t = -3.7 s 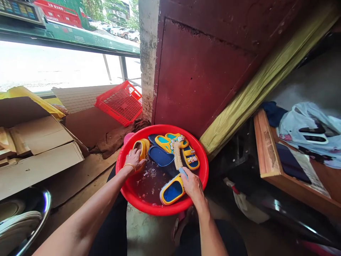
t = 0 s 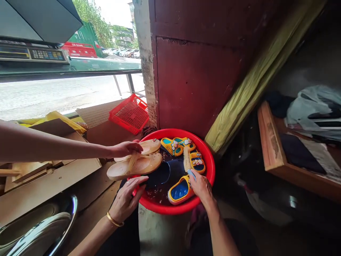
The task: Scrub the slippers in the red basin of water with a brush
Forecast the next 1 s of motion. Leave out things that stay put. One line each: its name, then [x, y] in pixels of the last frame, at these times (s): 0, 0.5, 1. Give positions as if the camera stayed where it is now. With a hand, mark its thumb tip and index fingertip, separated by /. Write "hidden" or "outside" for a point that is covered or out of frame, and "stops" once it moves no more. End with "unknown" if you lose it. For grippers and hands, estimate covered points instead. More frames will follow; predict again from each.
pair of beige slippers: [136, 162] [145, 161] [153, 159]
left hand: [143, 188]/[147, 179] [146, 164]/[142, 155] [159, 157]/[157, 157]

